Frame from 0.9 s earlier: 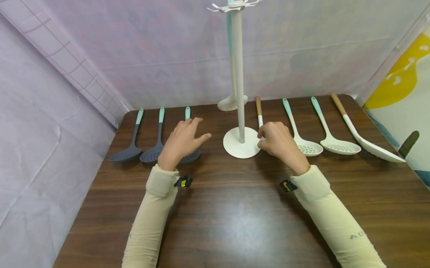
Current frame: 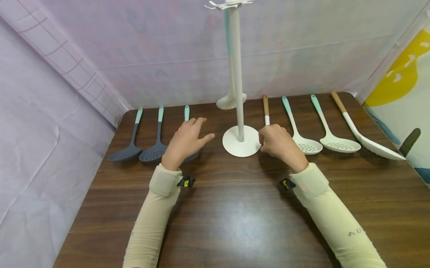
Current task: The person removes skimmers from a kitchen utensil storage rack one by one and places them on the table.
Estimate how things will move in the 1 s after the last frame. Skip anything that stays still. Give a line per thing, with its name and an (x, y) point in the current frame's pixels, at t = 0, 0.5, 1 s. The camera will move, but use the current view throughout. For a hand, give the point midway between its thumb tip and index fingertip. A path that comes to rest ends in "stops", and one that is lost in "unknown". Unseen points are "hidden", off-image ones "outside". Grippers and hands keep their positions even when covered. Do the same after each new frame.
left hand: (209, 127) (216, 108) (225, 108)
right hand: (262, 145) (257, 140) (262, 133)

